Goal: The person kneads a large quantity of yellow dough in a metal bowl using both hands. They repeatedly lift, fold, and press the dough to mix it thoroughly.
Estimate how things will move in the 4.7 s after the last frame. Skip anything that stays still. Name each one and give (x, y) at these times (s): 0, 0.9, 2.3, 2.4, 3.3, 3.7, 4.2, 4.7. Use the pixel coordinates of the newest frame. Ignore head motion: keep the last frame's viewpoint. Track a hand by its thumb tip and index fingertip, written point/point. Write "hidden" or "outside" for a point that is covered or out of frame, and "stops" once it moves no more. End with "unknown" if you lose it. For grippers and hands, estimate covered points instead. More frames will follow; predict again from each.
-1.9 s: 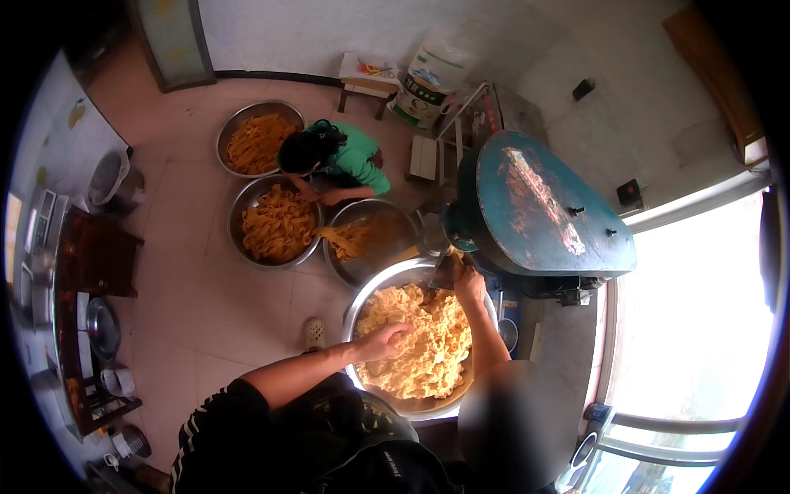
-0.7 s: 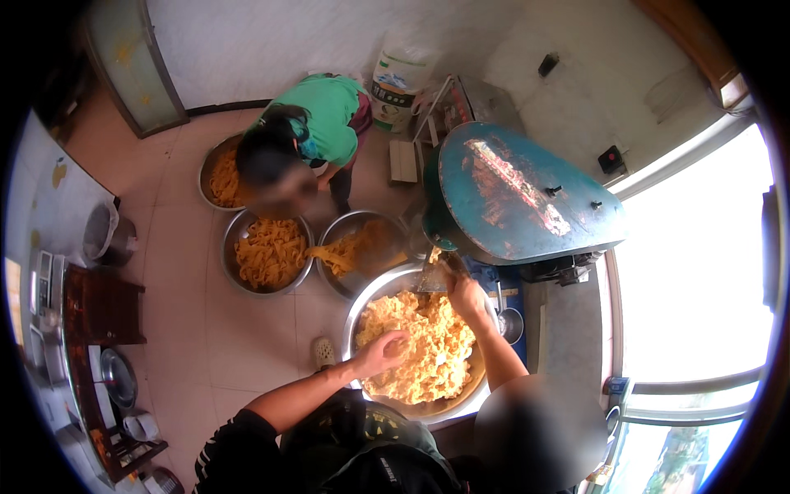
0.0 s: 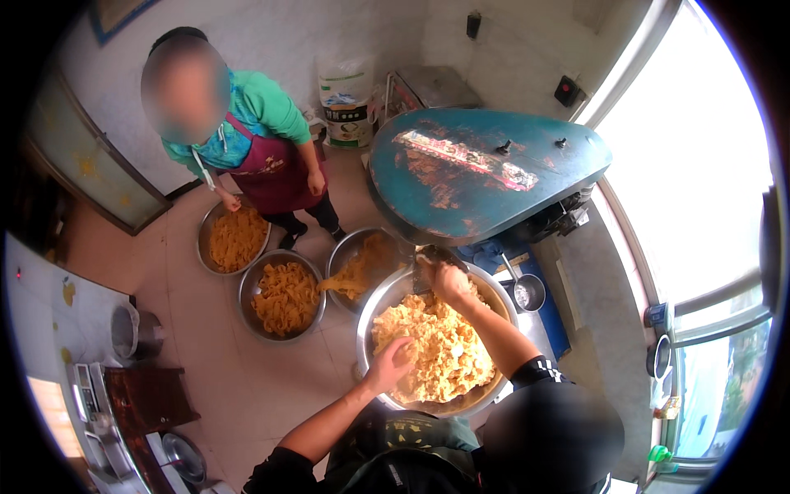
short wooden stick: (426, 261) (490, 305) (432, 258) (433, 264) (427, 254) (434, 255) (439, 260) (443, 252)
left hand: (413, 364)/(411, 340) (425, 319)/(423, 306) (433, 336)/(434, 318) (432, 346)/(432, 323) (430, 347)/(436, 335) (428, 354)/(429, 350) (413, 366)/(413, 365) (423, 368)/(433, 356)
right hand: (425, 264)/(431, 262) (494, 317)/(497, 316) (434, 265)/(442, 266) (436, 272)/(444, 274) (432, 255)/(440, 255) (438, 261)/(446, 264) (436, 260)/(439, 251) (442, 255)/(450, 258)

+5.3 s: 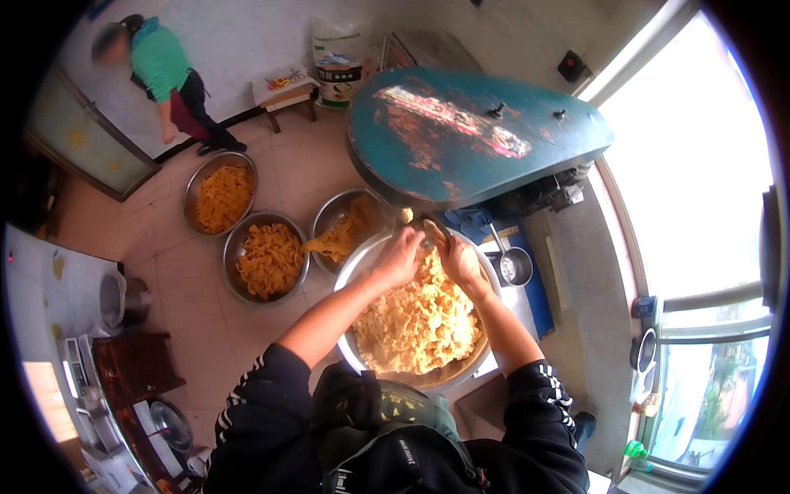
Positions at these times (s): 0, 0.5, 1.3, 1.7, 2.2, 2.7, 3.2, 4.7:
short wooden stick: (434, 232) (445, 249) (426, 226) (429, 222) (431, 215) (417, 221) (414, 222) hidden
left hand: (416, 263)/(422, 235) (406, 297)/(399, 285) (390, 324)/(392, 296) (388, 316)/(396, 297) (386, 313)/(394, 303) (372, 309)/(370, 299) (372, 316)/(375, 308) (403, 322)/(413, 302)
right hand: (439, 242)/(447, 243) (449, 262)/(455, 262) (428, 230)/(439, 236) (424, 229)/(433, 230) (437, 226)/(442, 227) (423, 224)/(428, 225) (413, 225)/(420, 230) (420, 228)/(414, 217)

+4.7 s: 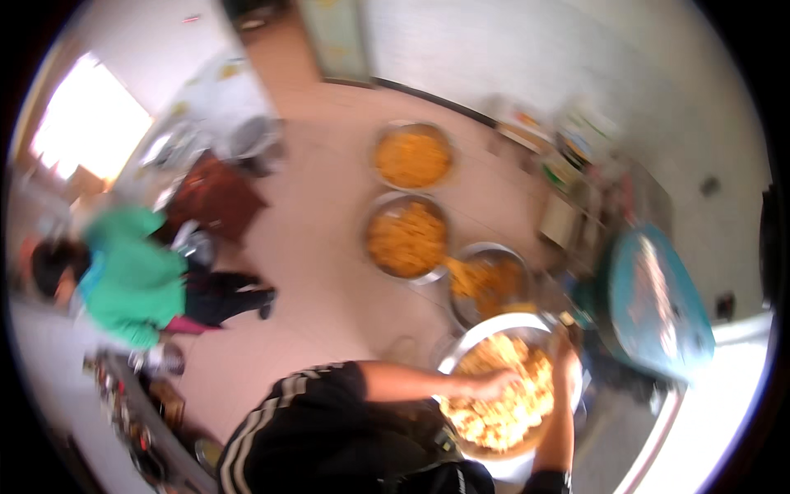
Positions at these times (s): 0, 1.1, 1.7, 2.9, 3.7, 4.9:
large steel mixing bowl: (509, 389) (509, 389) (504, 388) (486, 376) (487, 380) (494, 376)
short wooden stick: hidden (553, 399) (533, 437) (558, 394) (550, 409) (551, 401)
left hand: (499, 392)/(519, 384) (545, 333)/(565, 324) (500, 367)/(511, 359) (466, 328)/(462, 333) (498, 321)/(491, 337) (523, 364)/(521, 353)
right hand: (561, 336)/(563, 323) (549, 409)/(550, 410) (525, 448)/(527, 447) (551, 407)/(559, 406) (541, 420)/(549, 421) (541, 414)/(548, 414)

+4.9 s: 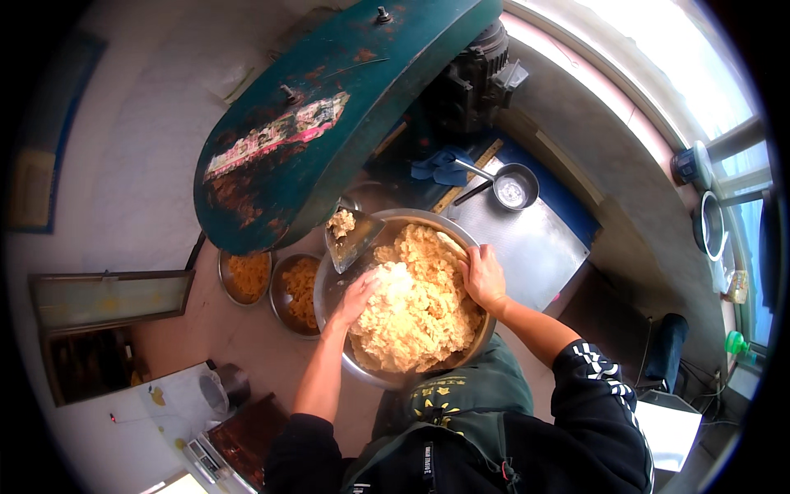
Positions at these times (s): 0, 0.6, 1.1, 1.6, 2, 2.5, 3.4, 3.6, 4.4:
mass of yellow dough: (411, 301) (413, 301) (410, 301) (407, 300) (412, 304) (407, 308) (405, 313) stops
short wooden stick: (453, 247) (454, 245) (456, 246) (464, 242) (449, 246) (414, 283) (362, 221) (357, 214) (354, 225)
left hand: (379, 282)/(379, 271) (429, 326)/(414, 299) (451, 334)/(460, 316) (466, 318)/(465, 292) (427, 293)/(416, 273) (428, 342)/(416, 306) (419, 330)/(417, 305) (410, 327)/(407, 312) (390, 298)/(388, 287)
right hand: (464, 264)/(471, 253) (465, 262)/(470, 251) (465, 262)/(472, 252) (469, 257)/(475, 250) (459, 263)/(464, 249) (428, 297)/(429, 286) (362, 227)/(375, 216) (357, 219)/(372, 210) (355, 229)/(358, 220)

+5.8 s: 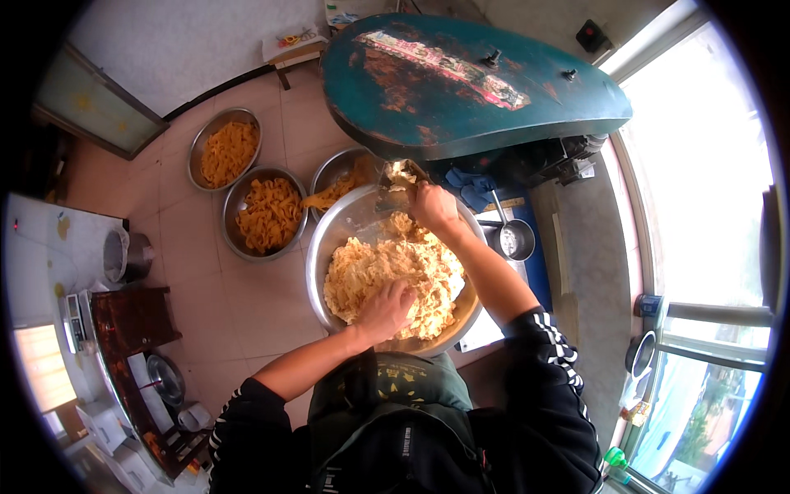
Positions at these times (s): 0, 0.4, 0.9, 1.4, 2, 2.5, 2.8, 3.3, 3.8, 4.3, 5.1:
short wooden stick: (409, 180) (413, 175) (418, 176) (408, 177) (413, 177) (403, 172) (400, 170) (410, 178) (402, 173) (428, 189) (396, 182)
left hand: (410, 322)/(412, 291) (400, 310)/(401, 292) (398, 303)/(392, 282) (394, 297)/(396, 276) (368, 283)/(362, 254) (363, 282)/(362, 260) (365, 275)/(361, 256) (370, 261)/(365, 243) (390, 251)/(380, 234) (409, 190)/(397, 169) (384, 243)/(398, 234)
right hand: (408, 189)/(421, 197) (412, 184)/(425, 192) (411, 187)/(423, 191) (407, 183)/(420, 187) (410, 180)/(416, 174) (405, 177)/(409, 169) (403, 178)/(403, 164) (404, 182)/(415, 184) (395, 177)/(409, 178) (433, 194)/(445, 200) (400, 186)/(412, 197)

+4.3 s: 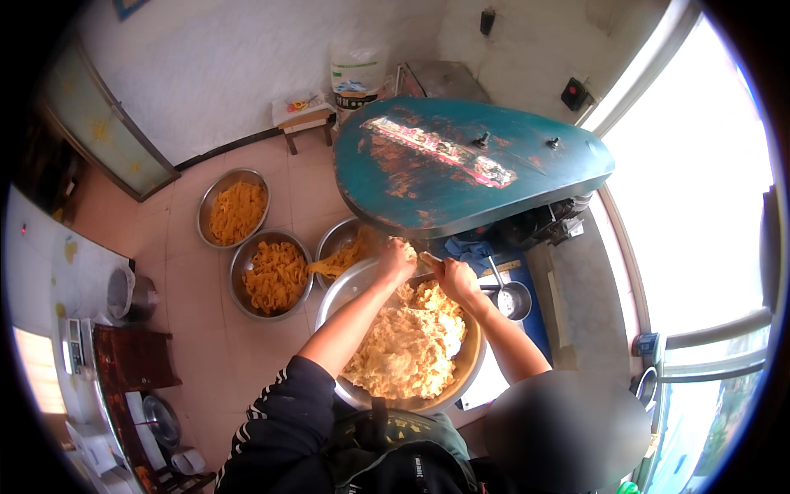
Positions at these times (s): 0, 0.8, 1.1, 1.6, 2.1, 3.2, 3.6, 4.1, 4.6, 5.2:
short wooden stick: (430, 261) (401, 255) (425, 272) (461, 339) (447, 352) (419, 328) (434, 313) (400, 252) stops
left hand: (412, 261)/(401, 242) (389, 310)/(402, 302) (421, 310)/(423, 308) (442, 330)/(436, 314) (420, 311)/(413, 308) (390, 328)/(395, 312) (377, 326)/(384, 309) (393, 334)/(396, 312) (380, 316)/(376, 301) (406, 325)/(397, 302)
right hand: (434, 266)/(445, 271) (404, 259)/(414, 268) (429, 278)/(433, 275) (463, 352)/(463, 350) (448, 364)/(450, 360) (422, 331)/(427, 329) (440, 319)/(446, 321) (403, 260)/(405, 260) (407, 261)/(402, 248) (403, 251)/(410, 244)

